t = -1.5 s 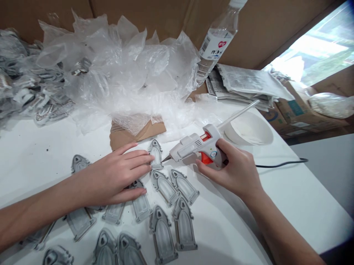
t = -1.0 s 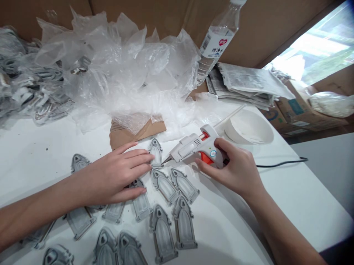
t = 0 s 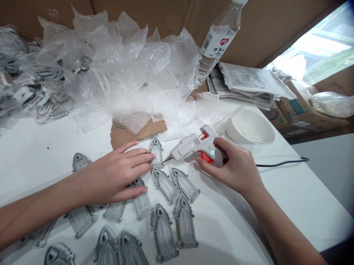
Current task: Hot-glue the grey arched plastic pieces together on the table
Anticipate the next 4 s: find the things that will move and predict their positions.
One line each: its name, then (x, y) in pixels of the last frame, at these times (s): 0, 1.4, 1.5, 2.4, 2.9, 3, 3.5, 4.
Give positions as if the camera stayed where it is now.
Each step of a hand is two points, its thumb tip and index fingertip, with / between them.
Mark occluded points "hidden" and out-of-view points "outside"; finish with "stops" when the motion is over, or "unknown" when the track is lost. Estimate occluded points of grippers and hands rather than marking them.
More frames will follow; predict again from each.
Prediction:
white hot glue gun with red trigger: (200, 145) (208, 152) (207, 152) (199, 157) (199, 158) (199, 158) (202, 158) (206, 159)
left hand: (148, 186)/(153, 170) (147, 196)/(155, 183) (147, 197)/(156, 184) (148, 203)/(159, 191) (149, 210)/(161, 195) stops
right hand: (198, 157)/(215, 154) (212, 164)/(230, 161) (212, 165)/(228, 161) (204, 169)/(216, 162) (206, 169)/(217, 163) (207, 169)/(217, 163) (209, 168)/(223, 165) (215, 168)/(229, 164)

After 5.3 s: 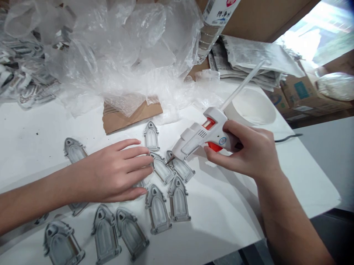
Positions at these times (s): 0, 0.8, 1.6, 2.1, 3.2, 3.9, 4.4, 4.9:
white hot glue gun with red trigger: (205, 136) (197, 136) (197, 137) (198, 136) (205, 137) (204, 137) (202, 138) (200, 140)
right hand: (209, 144)/(225, 140) (200, 144)/(216, 143) (199, 145)/(217, 144) (197, 144)/(217, 143) (208, 146)/(224, 142) (205, 155)/(225, 142) (211, 153)/(224, 144) (212, 152)/(224, 145)

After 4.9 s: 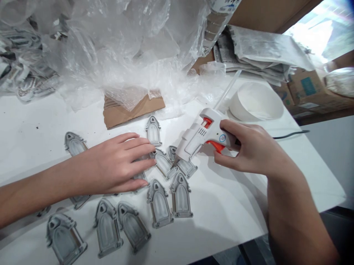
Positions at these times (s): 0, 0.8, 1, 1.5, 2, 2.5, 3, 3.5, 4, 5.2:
white hot glue gun with red trigger: (204, 135) (201, 136) (201, 136) (203, 136) (207, 134) (208, 135) (232, 119) (237, 130) (232, 137) (232, 138)
left hand: (147, 179)/(154, 163) (147, 177)/(154, 163) (147, 178)/(154, 163) (147, 178)/(154, 163) (147, 178)/(154, 163) (146, 178)/(153, 163) (150, 184)/(156, 166) (167, 197)/(169, 175) (182, 205)/(181, 177) (185, 201)/(181, 170)
right hand: (216, 148)/(229, 141) (213, 149)/(225, 141) (215, 149)/(224, 141) (217, 149)/(225, 141) (220, 149)/(229, 141) (221, 150)/(230, 142) (226, 136)/(259, 133) (236, 142)/(271, 149) (233, 147)/(262, 154) (227, 148)/(259, 157)

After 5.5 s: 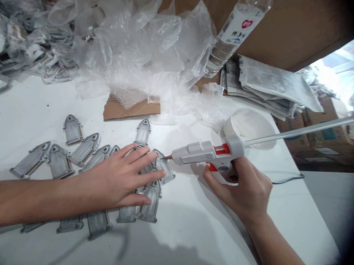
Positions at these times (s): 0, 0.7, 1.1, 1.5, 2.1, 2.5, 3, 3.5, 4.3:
right hand: (207, 163)/(232, 177) (210, 163)/(233, 177) (207, 162)/(231, 176) (205, 162)/(228, 176) (203, 162)/(227, 176) (203, 162)/(228, 176) (203, 161)/(227, 174) (203, 162)/(228, 170) (214, 167)/(239, 176)

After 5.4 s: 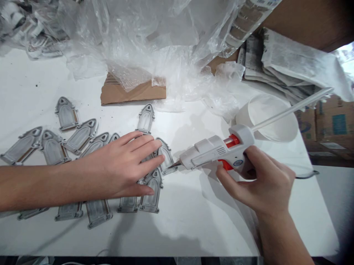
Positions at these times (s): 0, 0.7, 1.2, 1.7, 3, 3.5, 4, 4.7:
white hot glue gun with red trigger: (223, 150) (223, 149) (226, 149) (228, 149) (231, 156) (227, 154) (225, 144) (207, 149)
left hand: (152, 189)/(161, 158) (152, 187)/(161, 158) (152, 187)/(161, 158) (152, 186)/(161, 158) (144, 235)/(144, 205) (144, 219)/(138, 197) (143, 174)/(126, 161) (146, 179)/(133, 163)
right hand: (221, 163)/(246, 172) (222, 162)/(248, 172) (220, 160)/(248, 168) (224, 160)/(252, 168) (219, 167)/(250, 179) (215, 165)/(243, 178) (208, 157)/(232, 164) (198, 160)/(227, 175)

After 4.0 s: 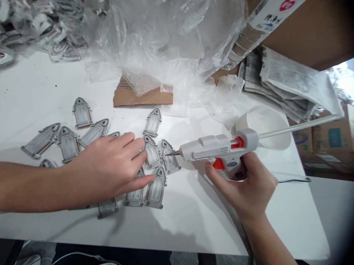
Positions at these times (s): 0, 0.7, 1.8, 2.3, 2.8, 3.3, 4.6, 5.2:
white hot glue gun with red trigger: (226, 149) (204, 150) (207, 149) (208, 150) (239, 146) (300, 145) (250, 174) hidden
left hand: (151, 172)/(135, 159) (153, 177)/(140, 162) (152, 173)/(139, 162) (152, 174)/(139, 161) (150, 175)/(140, 163) (143, 163)/(139, 153) (124, 164)/(141, 131) (124, 164)/(141, 131)
right hand: (210, 160)/(232, 167) (200, 163)/(227, 177) (203, 162)/(229, 175) (205, 164)/(227, 173) (214, 157)/(242, 171) (217, 151)/(245, 161) (230, 167)/(230, 171) (183, 165)/(169, 142)

